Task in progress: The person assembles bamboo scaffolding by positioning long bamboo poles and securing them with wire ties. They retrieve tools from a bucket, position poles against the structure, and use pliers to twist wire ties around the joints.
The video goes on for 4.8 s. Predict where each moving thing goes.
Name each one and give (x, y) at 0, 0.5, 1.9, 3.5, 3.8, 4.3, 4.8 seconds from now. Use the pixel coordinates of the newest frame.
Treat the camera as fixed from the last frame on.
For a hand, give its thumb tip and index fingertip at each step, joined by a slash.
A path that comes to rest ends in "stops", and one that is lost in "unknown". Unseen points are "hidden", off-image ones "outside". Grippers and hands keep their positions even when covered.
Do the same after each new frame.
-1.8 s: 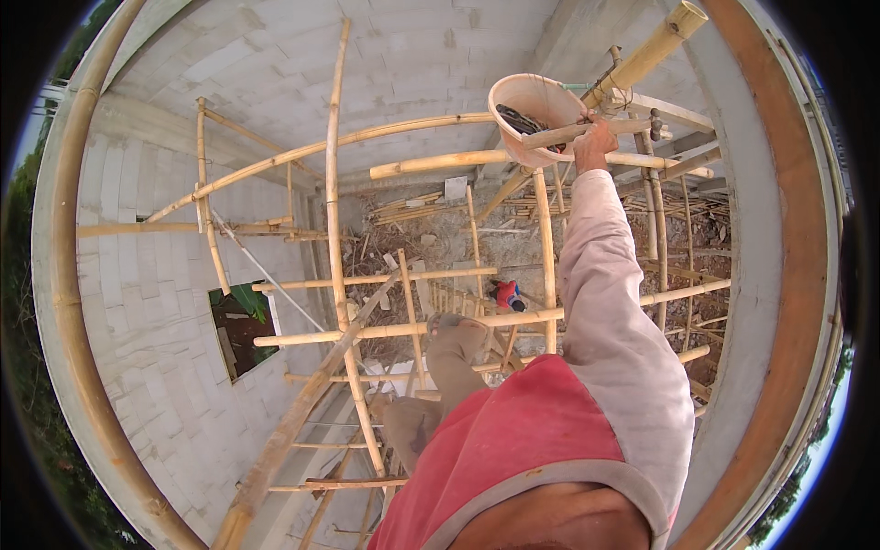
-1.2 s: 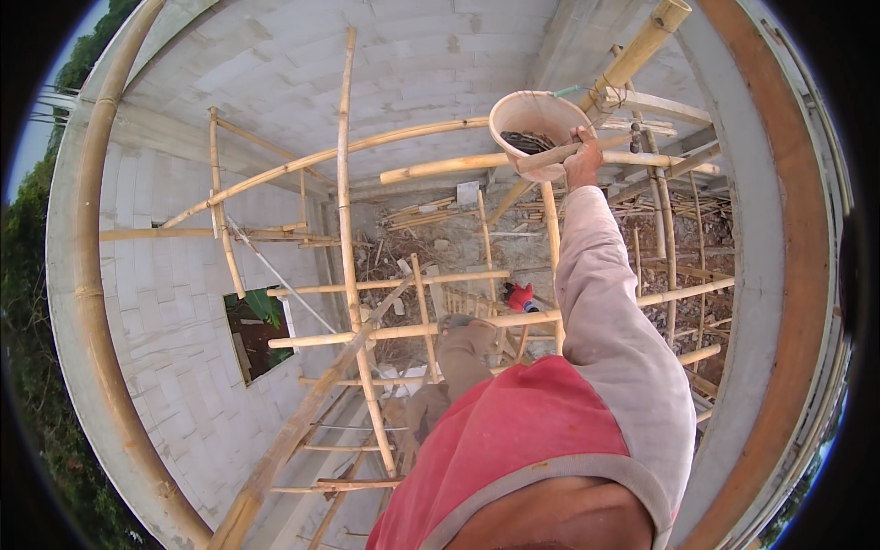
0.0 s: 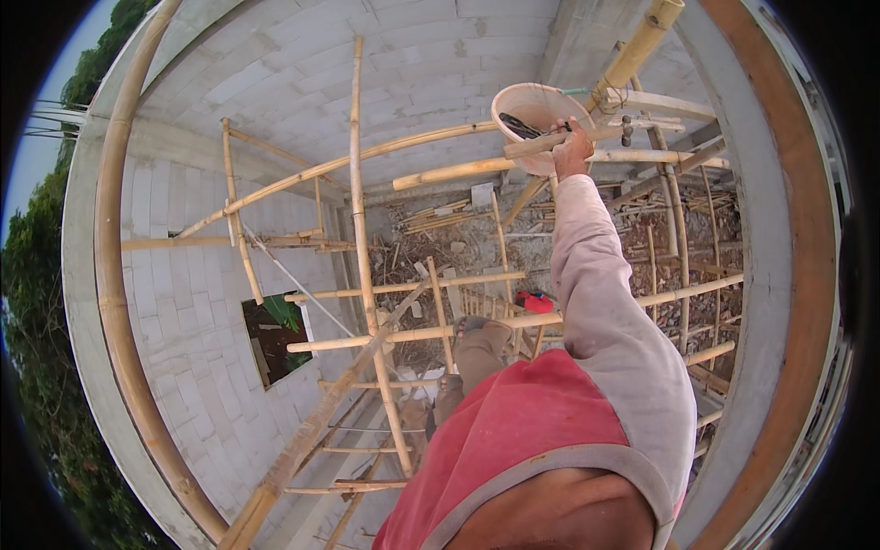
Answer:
wooden-handled hammer: (569, 139) (572, 133) (572, 117) (342, 214) (222, 312) (173, 323) (160, 343)
pale orange plastic bucket: (542, 128) (547, 139) (530, 173) outside hidden hidden hidden
cracked bamboo pole: (300, 443) (299, 443) (249, 518) outside outside outside (234, 544)
small green and black pliers: hidden hidden hidden (333, 220) (207, 316) (159, 322) hidden
left hand: outside outside outside outside outside/(177, 547) outside outside
right hand: (570, 118)/(572, 121) (570, 112)/(575, 117) (571, 106)/(571, 101) (314, 217)/(322, 207) (189, 311)/(194, 303) (138, 314)/(141, 310) (130, 332)/(132, 321)

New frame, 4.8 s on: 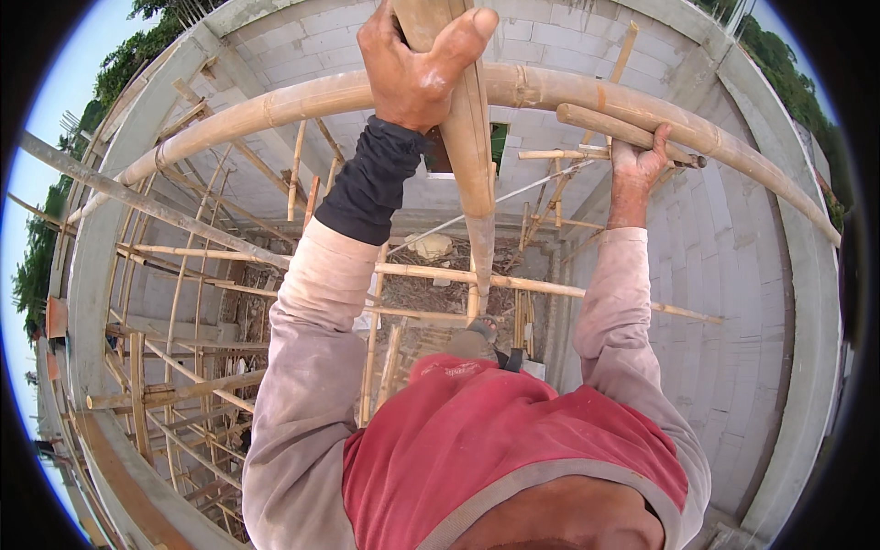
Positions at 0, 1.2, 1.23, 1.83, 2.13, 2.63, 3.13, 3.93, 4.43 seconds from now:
wooden-handled hammer: (633, 135) (631, 143) (630, 143) (657, 144) (679, 168) (662, 213) (578, 219) (507, 200) (509, 192)
cracked bamboo pole: (467, 144) (461, 155) (460, 157) (506, 139) (507, 153) (469, 159) (473, 162) (463, 118) (437, 96)
small green and black pliers: hidden hidden hidden hidden hidden (672, 194) (566, 196) (501, 173) hidden
left hand: (442, 28)/(415, 6) (468, 21)/outside (465, 21)/outside (507, 37)/(468, 1) (514, 47)/(474, 1) (470, 19)/(454, 10) (468, 4)/outside (415, 73)/(392, 65) (473, 146)/(461, 136)
right hand: (668, 124)/(657, 113) (668, 132)/(656, 118) (667, 131)/(655, 118) (688, 138)/(680, 128) (707, 162)/(694, 151) (686, 182)/(684, 174) (551, 198)/(557, 181) (483, 187)/(487, 163) (479, 188)/(478, 165)

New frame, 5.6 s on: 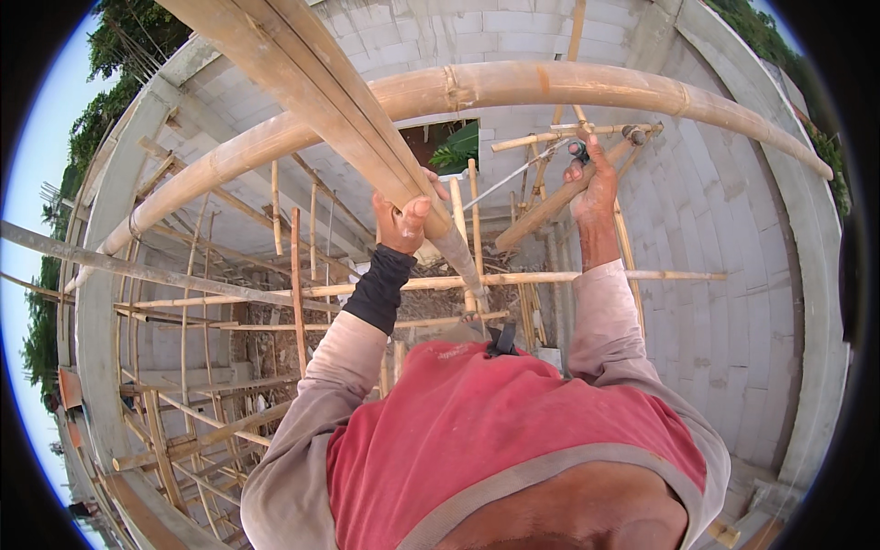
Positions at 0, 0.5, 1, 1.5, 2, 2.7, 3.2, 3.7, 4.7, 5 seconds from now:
wooden-handled hammer: (571, 190) (618, 141) (667, 128) (666, 122) (667, 117) (692, 131) (698, 148) (655, 132) (632, 140) (627, 138)
long thick bamboo pole: (457, 87) (457, 87) (399, 104) (403, 103) (418, 95) (384, 106) (461, 109) (440, 107) (431, 133) (438, 134)
cracked bamboo pole: (371, 144) (328, 156) (365, 95) (351, 100) (306, 148) stops
small green and black pliers: (579, 151) (644, 128) hidden hidden hidden hidden hidden hidden hidden hidden
left hand: (421, 205)/(425, 175) (384, 231)/(404, 185) (452, 213)/(449, 175) (451, 211)/(455, 183) (296, 169)/(324, 158) (200, 175)/(212, 163) (173, 195)/(189, 179) (160, 192)/(164, 186) (151, 212)/(154, 202) (142, 210)/(146, 202)
right hand: (591, 137)/(576, 134) (675, 134)/(653, 120) (713, 119)/(702, 112) (714, 112)/(714, 110) (718, 114)/(712, 106) (712, 113)/(704, 99) (709, 133)/(689, 114) (660, 114)/(641, 95) (650, 124)/(630, 107) (647, 121)/(628, 105)

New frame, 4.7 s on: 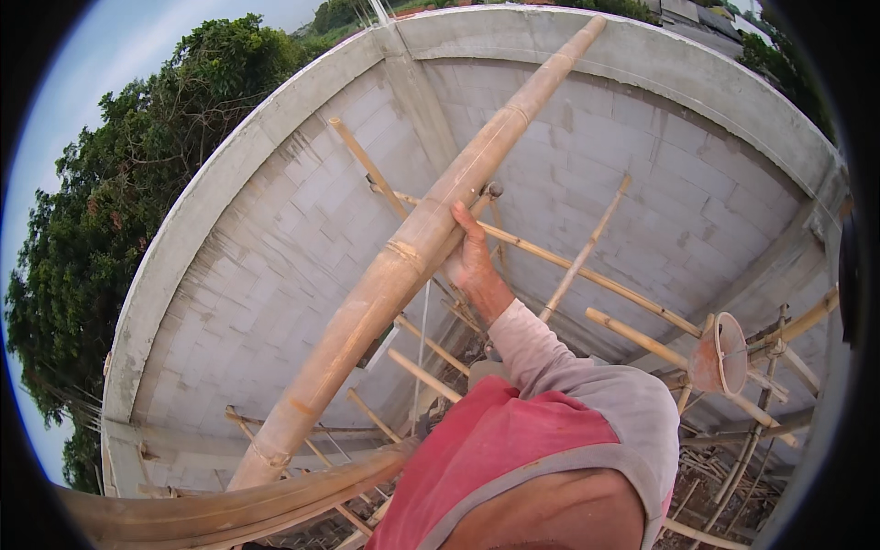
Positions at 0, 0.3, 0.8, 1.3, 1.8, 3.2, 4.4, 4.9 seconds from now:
wooden-handled hammer: (463, 227) (459, 231) (473, 224) (479, 213) (483, 213) (499, 235) (501, 262) (505, 262)
long thick bamboo pole: (337, 351) (342, 346) (326, 379) (343, 346) (347, 352) (377, 342) (384, 360) (386, 358)
cracked bamboo pole: (261, 509) (261, 509) (261, 509) (261, 509) (261, 509) (295, 492) stops
left hand: (199, 549)/(194, 540) outside/(188, 544) (209, 517)/(207, 502) (310, 437)/(309, 415) (315, 426)/(317, 409) (334, 454)/(379, 477) (349, 450)/(375, 480) (335, 463)/(343, 434)
right hand: (461, 203)/(438, 198) (457, 205)/(435, 199) (475, 189)/(461, 178) (475, 179)/(462, 170) (483, 179)/(473, 167) (499, 214)/(471, 207) (510, 223)/(485, 217) (514, 224)/(489, 215)

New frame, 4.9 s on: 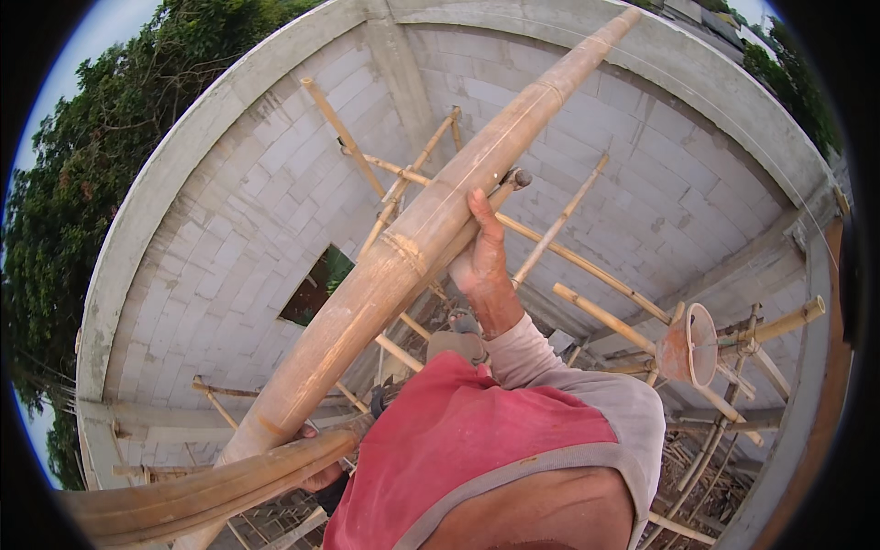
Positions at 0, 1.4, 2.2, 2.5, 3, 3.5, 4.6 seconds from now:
wooden-handled hammer: (467, 234) (479, 217) (442, 224) (432, 227) (418, 257) (436, 255) hidden
long thick bamboo pole: (337, 334) (312, 362) (286, 364) (289, 353) (305, 352) (314, 332) (241, 270)
cracked bamboo pole: (254, 481) (275, 415) (257, 372) (259, 363) (234, 464) (265, 447) (298, 459)
left hand: (291, 443)/(298, 412) (313, 461)/(280, 401) (306, 440)/(271, 382) (299, 432)/(268, 378) (267, 480)/(246, 435) (252, 457)/(242, 412) (249, 433)/(261, 385)
right hand: (478, 193)/(452, 183) (491, 169)/(472, 158) (477, 160)/(459, 145) (466, 156)/(451, 141) (441, 201)/(408, 191) (459, 199)/(417, 191) (692, 313)/(695, 321)

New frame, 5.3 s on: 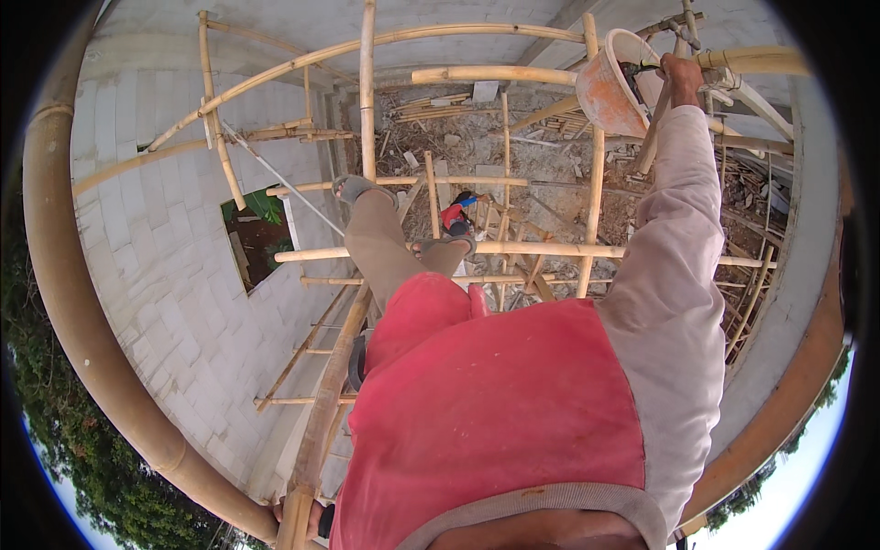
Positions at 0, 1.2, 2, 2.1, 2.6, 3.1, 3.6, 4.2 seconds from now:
wooden-handled hammer: (663, 110) (562, 150) (521, 159) (514, 156) (480, 172) (418, 196) (361, 267) (272, 327)
long thick bamboo pole: (165, 454) (211, 462) (220, 469) (222, 470) (234, 450) (236, 452) (248, 437) (234, 398)
cracked bamboo pole: (298, 502) (306, 499) (305, 507) (307, 507) (313, 508) (314, 505) (306, 515) (302, 480)
small green and black pliers: (639, 69) (506, 109) hidden hidden hidden hidden hidden (243, 361)
left hand: (256, 516)/(236, 477) (284, 538)/(270, 504) (284, 543)/(272, 511) (286, 541)/(275, 510) (293, 533)/(273, 500) (296, 534)/(275, 501) (294, 522)/(276, 500) (292, 475)/(281, 477)
right hand: (661, 55)/(667, 67) (541, 110)/(541, 105) (497, 148)/(496, 145) (491, 148)/(488, 144) (443, 168)/(443, 166) (388, 206)/(385, 202) (322, 285)/(326, 275) (238, 360)/(234, 352)

